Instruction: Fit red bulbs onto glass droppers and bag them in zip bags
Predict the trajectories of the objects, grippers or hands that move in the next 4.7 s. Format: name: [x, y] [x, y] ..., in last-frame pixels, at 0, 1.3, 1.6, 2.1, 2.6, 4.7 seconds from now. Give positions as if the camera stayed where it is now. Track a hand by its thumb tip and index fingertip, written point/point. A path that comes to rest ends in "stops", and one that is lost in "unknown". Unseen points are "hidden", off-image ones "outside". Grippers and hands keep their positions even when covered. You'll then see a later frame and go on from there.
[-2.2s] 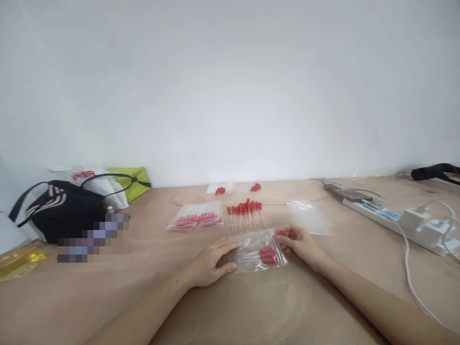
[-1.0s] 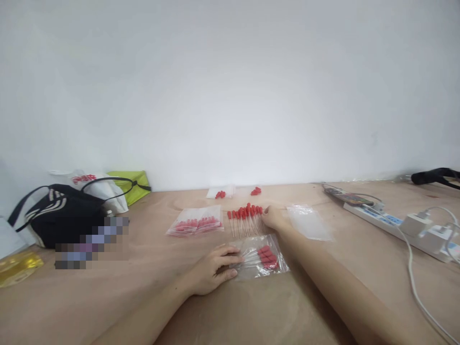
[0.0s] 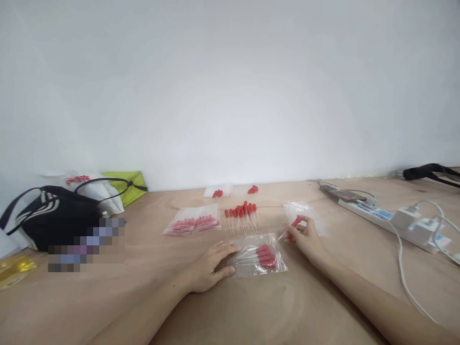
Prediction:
clear zip bag: [259, 255] [258, 253] [257, 254] [259, 253] [285, 215] [280, 214]
glass dropper with red bulb: [290, 228] [260, 243] [256, 243] hidden hidden hidden
right hand: [287, 224]/[298, 217] [267, 239]/[267, 240] [263, 237]/[265, 245] [265, 246]/[270, 249] [296, 211]/[294, 209] [311, 205]/[310, 207]

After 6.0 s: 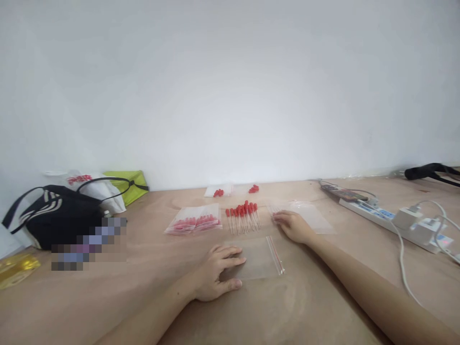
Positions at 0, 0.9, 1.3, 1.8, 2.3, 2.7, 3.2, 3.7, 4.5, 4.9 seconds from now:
glass dropper with red bulb: [257, 213] [266, 211] [271, 210] [292, 231] [292, 230] [283, 237] [272, 252] [262, 262] stops
left hand: [241, 287]/[248, 262] [240, 289]/[247, 263] [240, 289]/[246, 263] [239, 275]/[249, 262] [239, 275]/[248, 261] [240, 275]/[247, 253] [240, 275]/[247, 253] [237, 274]/[246, 260] [239, 274]/[248, 265] [236, 273]/[247, 266]
right hand: [279, 223]/[271, 220] [253, 217]/[250, 215] [271, 217]/[274, 203] [288, 228]/[298, 217] [287, 226]/[297, 217] [285, 233]/[289, 232] [278, 256]/[281, 250] [276, 259]/[271, 262] [258, 213]/[258, 207] [264, 212]/[267, 199]

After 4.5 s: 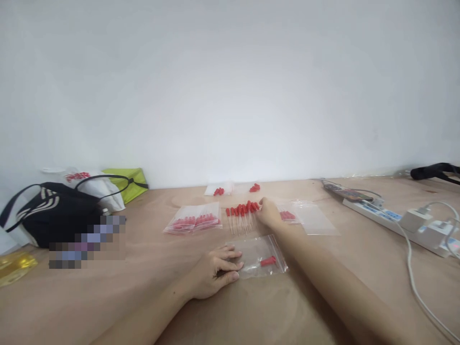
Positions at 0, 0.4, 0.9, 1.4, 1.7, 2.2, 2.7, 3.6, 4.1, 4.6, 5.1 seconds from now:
glass dropper with red bulb: [260, 208] [265, 208] [291, 231] [264, 253] [260, 261] stops
glass dropper with red bulb: hidden hidden hidden hidden [262, 213] [261, 213] [269, 219] [290, 235] [274, 245] [260, 255] [260, 255]
glass dropper with red bulb: hidden hidden hidden hidden hidden hidden hidden [261, 211] [261, 211] [261, 211] [265, 220]
left hand: [239, 276]/[248, 267] [236, 274]/[247, 267] [236, 272]/[247, 264] [237, 274]/[246, 255] [238, 277]/[247, 259] [236, 272]/[248, 260] [236, 273]/[247, 261] [237, 273]/[247, 256] [236, 273]/[245, 251] [237, 273]/[245, 259] [235, 275]/[243, 263]
right hand: [259, 213]/[259, 207] [266, 211]/[268, 199] [289, 225]/[296, 225] [271, 252]/[272, 250] [274, 251]/[272, 253] [263, 215]/[264, 216] unknown

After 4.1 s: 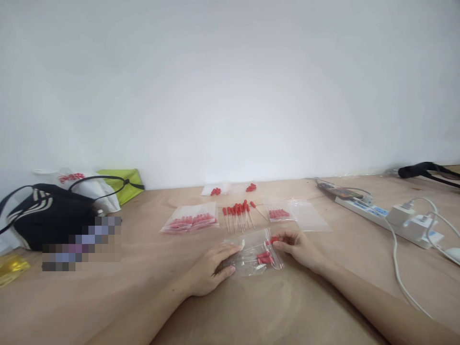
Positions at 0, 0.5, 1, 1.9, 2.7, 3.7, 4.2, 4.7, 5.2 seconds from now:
glass dropper with red bulb: [269, 241] [256, 251] [256, 251] hidden hidden hidden hidden hidden hidden
glass dropper with red bulb: [257, 209] [257, 209] [260, 218] [269, 240] [253, 247] hidden hidden hidden hidden
glass dropper with red bulb: hidden hidden hidden hidden [248, 210] [248, 209] [284, 214] [283, 226] [266, 239]
left hand: [233, 270]/[242, 248] [233, 270]/[241, 256] [231, 271]/[240, 260] [232, 270]/[241, 250] [232, 272]/[242, 252] [232, 271]/[242, 257] [232, 270]/[242, 254] [231, 271]/[240, 256] [233, 271]/[242, 253]
right hand: [272, 244]/[270, 243] [273, 222]/[269, 223] unknown

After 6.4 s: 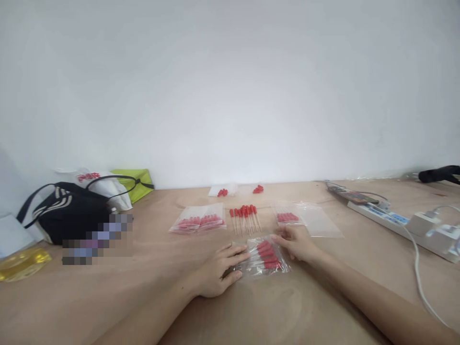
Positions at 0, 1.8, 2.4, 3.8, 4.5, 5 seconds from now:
clear zip bag: [262, 256] [286, 212] stops
clear zip bag: [319, 220] [315, 216] [310, 209] [259, 257] [263, 258] [263, 257]
glass dropper with red bulb: hidden [256, 216] [256, 216] hidden [299, 232] [297, 230]
right hand: [272, 238]/[274, 236] [322, 216]/[327, 221] [316, 204]/[317, 207] unknown

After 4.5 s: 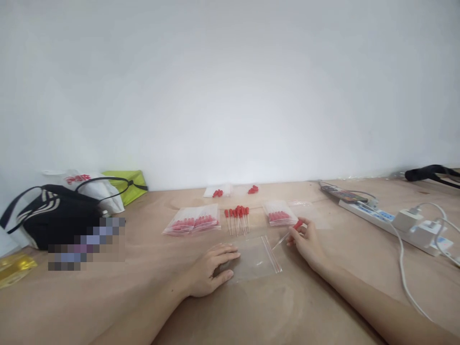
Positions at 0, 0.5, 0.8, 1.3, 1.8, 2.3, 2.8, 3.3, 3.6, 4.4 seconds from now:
glass dropper with red bulb: [292, 231] [290, 229] [289, 230] [270, 247] [267, 249] [259, 260] [255, 263] stops
glass dropper with red bulb: hidden hidden hidden hidden hidden [247, 216] [247, 216] [249, 211] [283, 213] [265, 250]
right hand: [288, 226]/[298, 219] [286, 224]/[296, 219] [284, 227]/[293, 220] [277, 247]/[280, 242] [273, 253]/[277, 248] [271, 260]/[270, 269] [261, 221]/[258, 219] [249, 213]/[248, 205] [278, 212]/[284, 199] [269, 251]/[272, 246]

